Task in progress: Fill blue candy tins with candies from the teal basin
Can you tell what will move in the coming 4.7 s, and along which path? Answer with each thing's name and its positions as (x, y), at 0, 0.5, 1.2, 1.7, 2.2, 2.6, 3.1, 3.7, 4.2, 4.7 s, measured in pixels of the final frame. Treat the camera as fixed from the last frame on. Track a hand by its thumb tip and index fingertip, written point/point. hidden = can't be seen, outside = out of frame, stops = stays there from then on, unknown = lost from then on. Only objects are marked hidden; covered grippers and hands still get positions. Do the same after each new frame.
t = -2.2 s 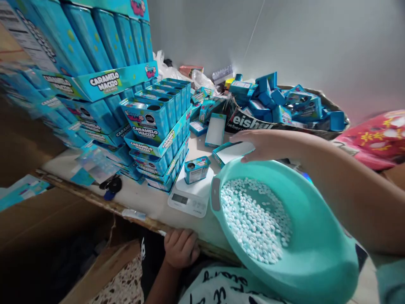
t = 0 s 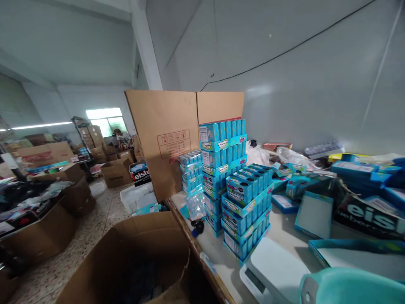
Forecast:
blue candy tin: hidden outside outside outside (287, 246) (275, 247) stops

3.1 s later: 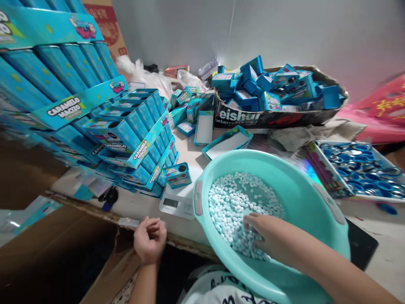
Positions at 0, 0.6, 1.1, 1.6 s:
left hand: (160, 223)/(148, 216) (162, 224)/(152, 219) (162, 224)/(154, 220) (161, 225)/(155, 223)
right hand: (257, 242)/(248, 233) (257, 242)/(257, 241) (229, 205)/(227, 208) (182, 169)/(178, 173)

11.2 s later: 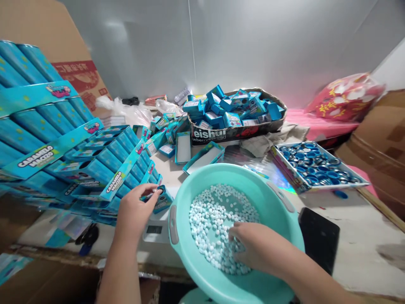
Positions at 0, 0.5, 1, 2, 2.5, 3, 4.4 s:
left hand: (160, 191)/(158, 189) (186, 199)/(187, 194) (216, 257)/(221, 249) (211, 257)/(211, 257) (215, 275)/(220, 273) (218, 275)/(215, 273) (217, 236)/(216, 240)
right hand: (240, 255)/(232, 244) (240, 255)/(232, 245) (245, 259)/(230, 248) (242, 254)/(235, 253) unknown

